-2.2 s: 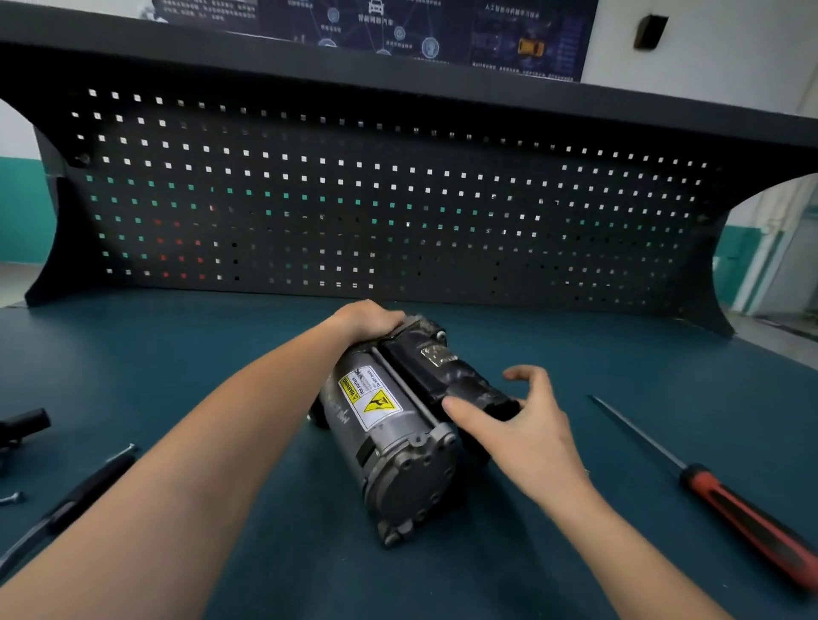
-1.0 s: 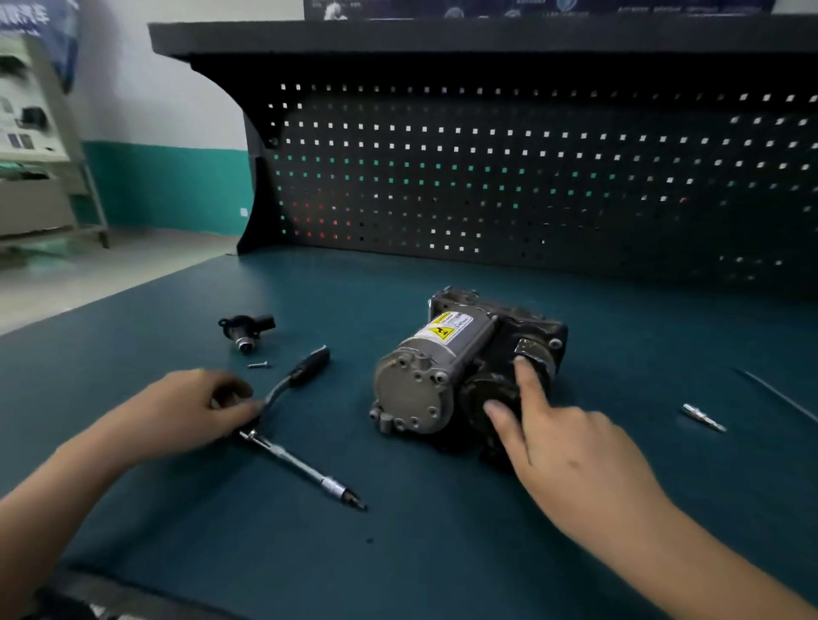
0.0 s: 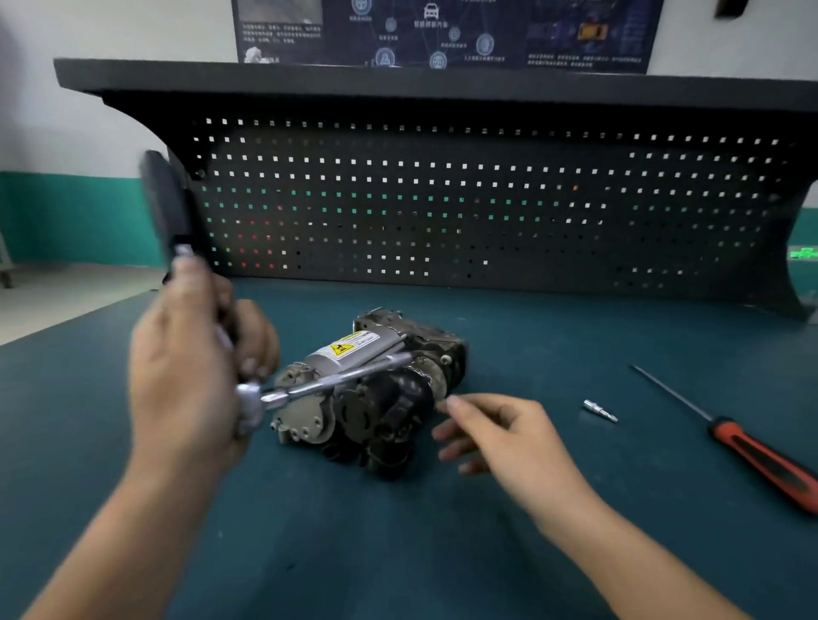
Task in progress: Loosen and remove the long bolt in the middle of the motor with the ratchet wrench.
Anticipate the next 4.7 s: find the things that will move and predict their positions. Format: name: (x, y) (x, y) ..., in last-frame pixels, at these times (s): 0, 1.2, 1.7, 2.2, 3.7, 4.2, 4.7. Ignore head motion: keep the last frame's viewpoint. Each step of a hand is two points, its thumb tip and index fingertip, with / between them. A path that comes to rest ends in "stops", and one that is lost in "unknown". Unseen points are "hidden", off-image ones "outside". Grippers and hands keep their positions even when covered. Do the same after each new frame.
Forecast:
ratchet wrench with black handle and extension bar: (220, 335) (433, 436) (503, 484) (436, 363) (307, 389) (291, 368) (374, 503)
left hand: (176, 241)/(218, 307) (477, 414)/(440, 425) (624, 555)/(610, 473) (469, 318)/(439, 384) (274, 233)/(313, 303) (255, 210)/(288, 283) (446, 504)/(424, 480)
right hand: (443, 398)/(432, 417) (426, 358)/(429, 394) (421, 363)/(439, 398) (469, 322)/(462, 361) (444, 353)/(454, 355) stops

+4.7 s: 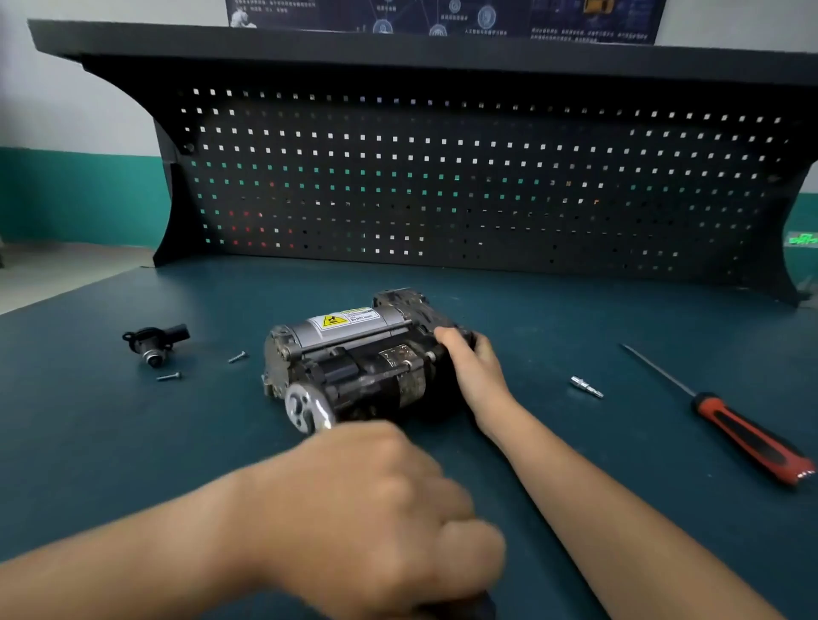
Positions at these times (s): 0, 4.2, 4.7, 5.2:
black and silver motor with yellow warning label: (367, 358) (369, 357) (374, 365) (385, 362)
ratchet wrench with black handle and extension bar: (351, 467) hidden (260, 372) (312, 388)

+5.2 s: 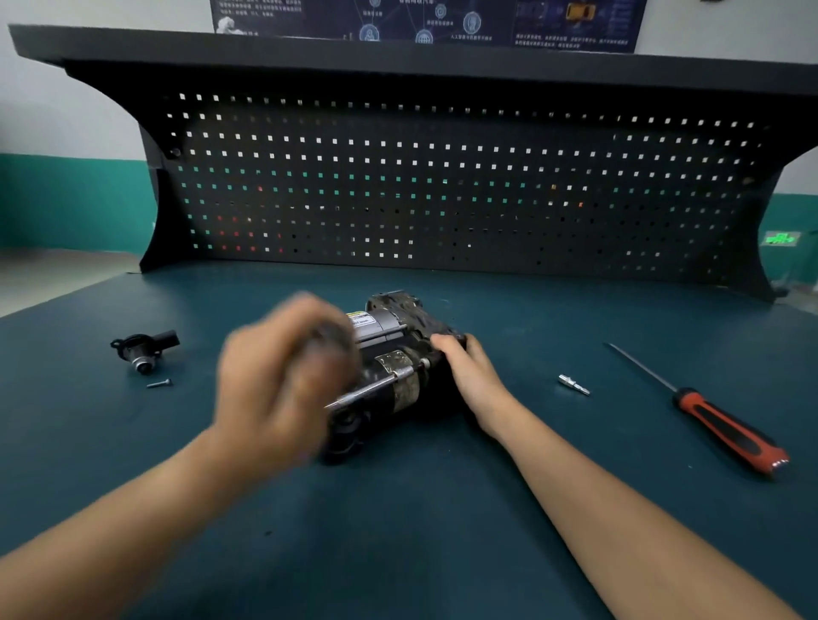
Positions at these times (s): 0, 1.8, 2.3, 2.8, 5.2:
ratchet wrench with black handle and extension bar: (307, 390) (262, 363) (254, 362) (247, 362) (266, 380)
left hand: (344, 292)/(376, 355) (190, 208)/(253, 273) unknown

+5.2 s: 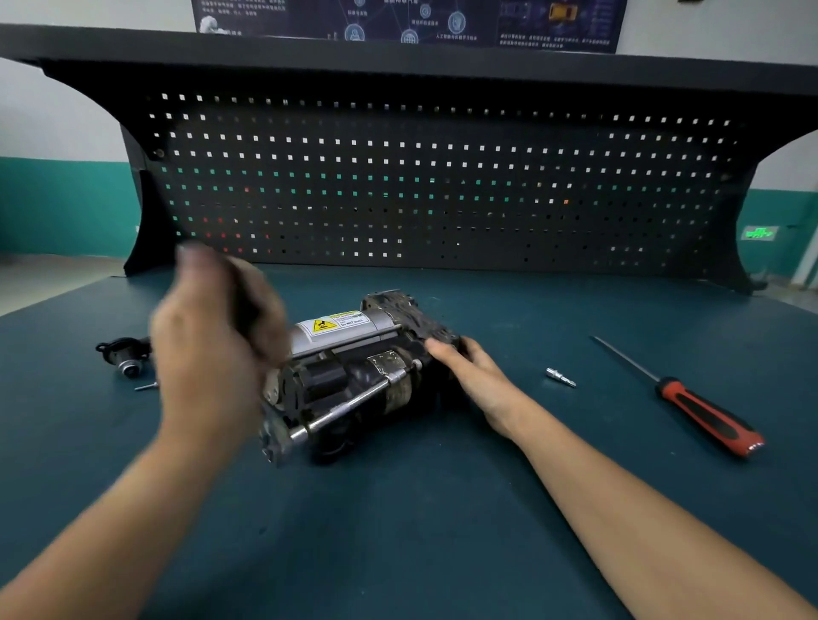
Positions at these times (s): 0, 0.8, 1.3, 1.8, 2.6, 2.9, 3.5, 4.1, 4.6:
ratchet wrench with black handle and extension bar: (256, 377) (261, 369) (244, 366) (234, 365) (236, 376) (234, 372) (229, 371) (314, 498) (233, 375)
left hand: (246, 267)/(271, 310) (182, 206)/(259, 278) unknown

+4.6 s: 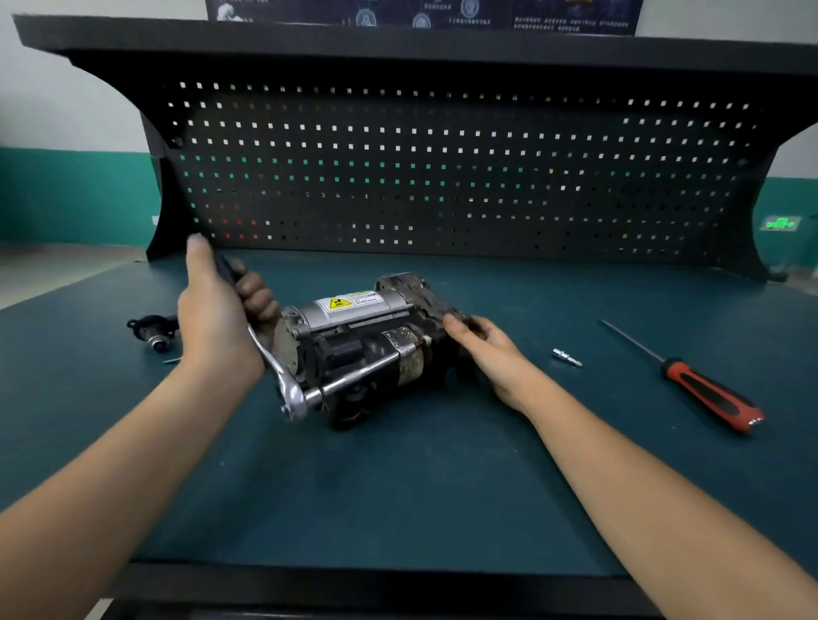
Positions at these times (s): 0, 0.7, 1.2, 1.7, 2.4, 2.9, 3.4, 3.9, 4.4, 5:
ratchet wrench with black handle and extension bar: (258, 344) (256, 338) (346, 440) (276, 331) (309, 358) (277, 335) (300, 357) (255, 343) (334, 411) (256, 350)
left hand: (201, 240)/(233, 271) (228, 291)/(228, 297) (475, 511)/(431, 485) (252, 195)/(279, 247) (362, 259)/(374, 330) (220, 183)/(279, 262) (258, 198)/(312, 273) (206, 253)/(228, 287) (449, 436)/(396, 424) (226, 287)/(226, 307)
right hand: (441, 320)/(448, 316) (436, 315)/(447, 314) (436, 333)/(446, 313) (417, 318)/(436, 309) (430, 329)/(447, 303) stops

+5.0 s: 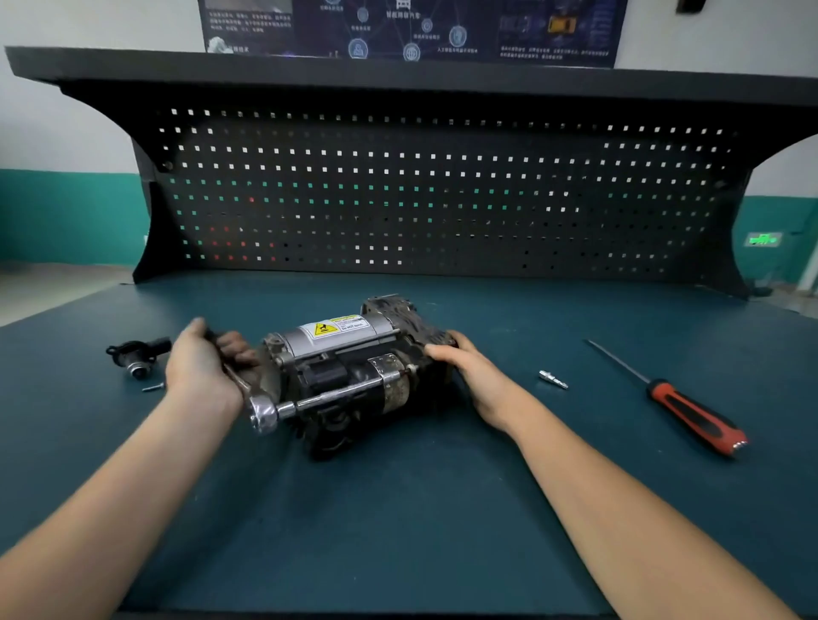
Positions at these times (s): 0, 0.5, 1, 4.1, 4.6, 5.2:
black and silver motor with yellow warning label: (358, 368) (361, 368) (371, 367) (387, 365) (344, 375) (344, 375)
ratchet wrench with black handle and extension bar: (235, 378) (270, 369) (297, 389) hidden hidden (324, 517)
left hand: (206, 315)/(204, 336) (312, 321)/(340, 358) (350, 313)/(374, 359) unknown
right hand: (418, 351)/(425, 332) (417, 349)/(431, 330) (426, 352)/(440, 331) (426, 361)/(440, 338) (410, 366)/(401, 346) (396, 367)/(394, 338)

